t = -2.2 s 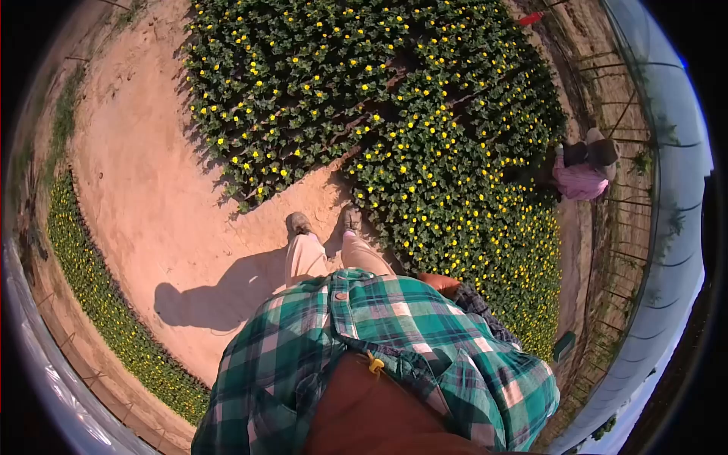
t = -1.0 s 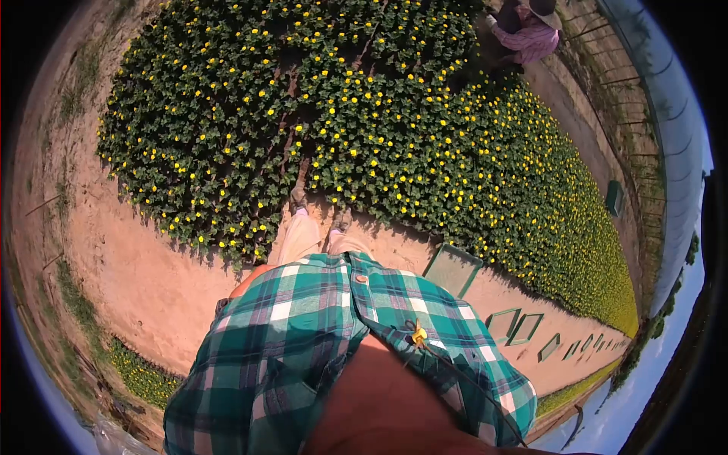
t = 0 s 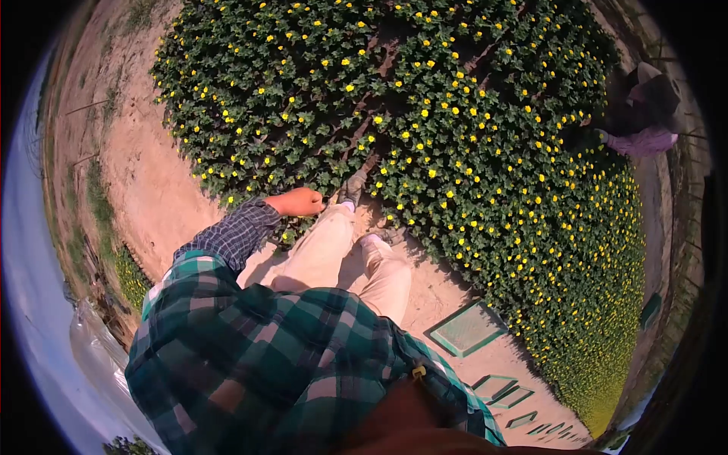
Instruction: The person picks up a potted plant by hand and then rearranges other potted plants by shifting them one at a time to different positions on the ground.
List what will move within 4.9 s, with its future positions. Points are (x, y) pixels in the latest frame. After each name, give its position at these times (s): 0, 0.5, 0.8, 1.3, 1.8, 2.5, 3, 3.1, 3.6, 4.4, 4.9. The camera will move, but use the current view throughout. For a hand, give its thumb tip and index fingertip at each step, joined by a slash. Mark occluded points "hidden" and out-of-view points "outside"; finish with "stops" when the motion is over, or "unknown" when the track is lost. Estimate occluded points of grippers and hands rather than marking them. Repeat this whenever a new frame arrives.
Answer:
bunch of yellow marigolds in black bag pots: hidden hidden (432, 50) (432, 50) (432, 50) (424, 28) (440, 30) (446, 31) (497, 90) (435, 284) (427, 278)
left hand: (323, 209)/(312, 210) (395, 61)/(395, 59) (395, 65)/(396, 63) (391, 71)/(391, 68) (390, 74)/(391, 72) (391, 71)/(392, 69) (392, 69)/(392, 68) (393, 66)/(392, 66) (386, 72)/(388, 68) (378, 56)/(380, 54) (393, 54)/(396, 49)
right hand: (413, 351)/(411, 354) (469, 203)/(471, 207) (462, 181)/(463, 184) (467, 78)/(485, 73) (418, 48)/(433, 25) (416, 26)/(424, 24) (431, 27)/(431, 23) (437, 28)/(439, 26) (494, 85)/(497, 73) (446, 293)/(444, 299) (458, 296)/(465, 304)

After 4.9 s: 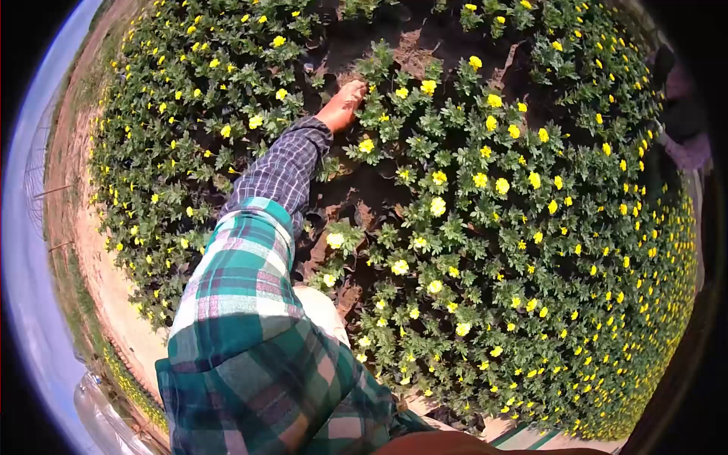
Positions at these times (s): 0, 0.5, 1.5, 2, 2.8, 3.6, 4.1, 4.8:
potted marigold with a small yellow bud: hidden (386, 77) (336, 38) stops
yellow marigold in a black bag pot: hidden (357, 7) (357, 7) outside outside (365, 2) hidden hidden
leafy green plant in a black bag pot: hidden hidden hidden hidden hidden (391, 71) (388, 66) (349, 14)
left hand: (360, 95)/(363, 86) (364, 85)/(363, 67) (366, 92)/(363, 72) (362, 89)/(362, 65) stops
right hand: (499, 435)/(508, 442) (545, 107)/(544, 102) (343, 49)/(347, 45) (359, 6)/(372, 5) outside (372, 6)/(378, 2) (396, 80)/(397, 74) (360, 13)/(366, 11)

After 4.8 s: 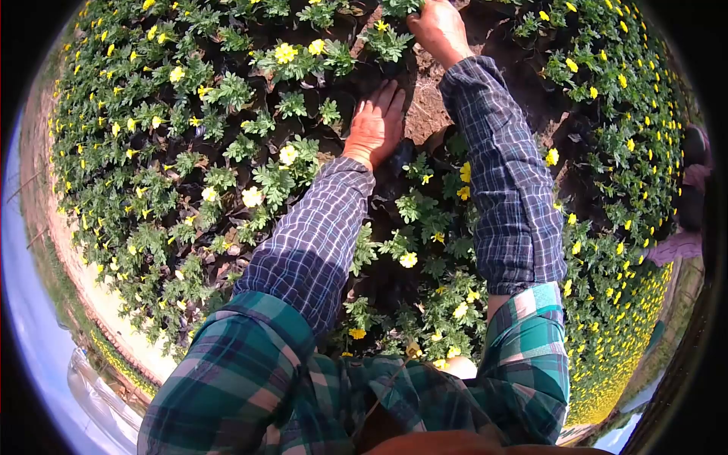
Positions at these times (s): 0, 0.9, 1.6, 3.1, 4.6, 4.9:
small seedling in a black bag pot: hidden (453, 145) (475, 55) hidden hidden hidden
right hand: (417, 10)/(424, 6) (469, 151)/(473, 143) (487, 54)/(484, 44) (493, 62)/(490, 57) (511, 201)/(508, 189) (502, 204)/(499, 197)

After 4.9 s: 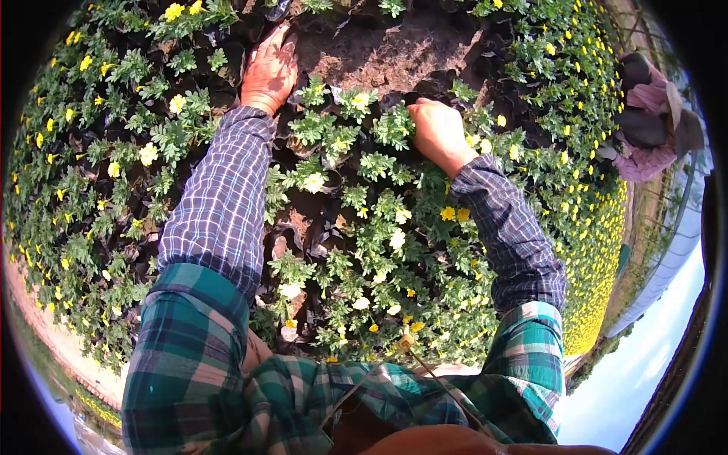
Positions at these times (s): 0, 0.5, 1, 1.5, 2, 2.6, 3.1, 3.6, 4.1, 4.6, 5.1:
leafy green plant in a black bag pot: (419, 114) (435, 45) (436, 32) (436, 32) (436, 32) (436, 32) (436, 32) hidden hidden hidden hidden
yellow marigold in a black bag pot: hidden (465, 111) (465, 111) (455, 101) (472, 59) (480, 60) stops
yellow marigold in a black bag pot: hidden hidden hidden hidden (479, 148) (468, 122) (476, 110) (499, 99) stops
leafy green plant in a black bag pot: hidden hidden hidden hidden hidden hidden (381, 132) (381, 132) (379, 146) (406, 120) (421, 103)
left hand: (291, 61)/(295, 38) (289, 60)/(293, 39) (292, 58)/(294, 26) (295, 47)/(297, 25) (292, 50)/(294, 27) (291, 49)/(295, 28) (293, 49)/(295, 28) (291, 44)/(287, 24) stops
right hand: (418, 123)/(414, 118) (440, 53)/(442, 43) (463, 85)/(461, 79) (462, 96)/(458, 89) (480, 62)/(479, 53) (463, 127)/(457, 122) (488, 92)/(480, 83) (398, 118)/(377, 112) (382, 141)/(379, 129) (398, 118)/(407, 110) (443, 123)/(447, 112)

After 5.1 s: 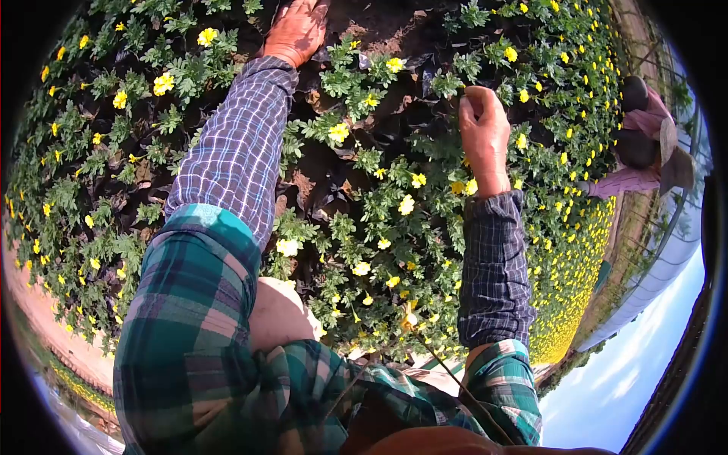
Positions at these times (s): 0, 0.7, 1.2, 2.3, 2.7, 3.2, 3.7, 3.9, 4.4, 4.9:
yellow marigold in a black bag pot: (387, 71) (387, 71) (387, 71) (368, 51) (370, 51) (355, 2) hidden hidden hidden hidden
left hand: (327, 10)/outside (317, 19)/(323, 7) (310, 68)/(323, 40) (336, 72)/(344, 61) (326, 72)/(354, 57) (369, 13)/(365, 6) (242, 85)/(246, 86) (260, 114)/(266, 104) (304, 129)/(306, 120) (324, 134)/(325, 132)
right hand: (465, 106)/(469, 96) (482, 352)/(488, 347) (477, 356)/(481, 351) (473, 360)/(474, 357) (471, 368)/(472, 365) (468, 371)/(473, 367) (474, 355)/(473, 351) (475, 350)/(475, 345) (473, 357)/(474, 353) (474, 355)/(475, 352)

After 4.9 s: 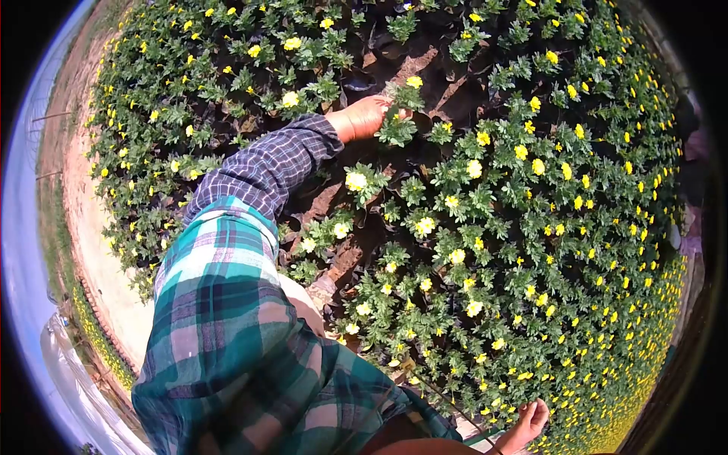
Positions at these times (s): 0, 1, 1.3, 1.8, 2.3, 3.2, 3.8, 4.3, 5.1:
potted marigold with a small yellow bud: (441, 132) (443, 132) (402, 102) (374, 108) (399, 78) (399, 78) hidden hidden hidden
small yellow marigold in a black bag pot: hidden hidden hidden hidden hidden (444, 187) (447, 185) (428, 138) (362, 135)
left hand: (406, 115)/(408, 120) (425, 148)/(428, 135) (389, 124)/(396, 116) (366, 96)/(376, 88) (462, 139)/(462, 135) (442, 167)/(448, 153) (425, 179)/(441, 171) (415, 138)/(432, 128) (353, 135)/(345, 130)
right hand: (535, 401)/(537, 400) (533, 410)/(535, 406) (527, 420)/(529, 416) (523, 429)/(526, 425) (509, 451)/(512, 447) (512, 446)/(515, 441) (513, 446)/(517, 440) (513, 446)/(516, 440) (511, 434)/(514, 428)

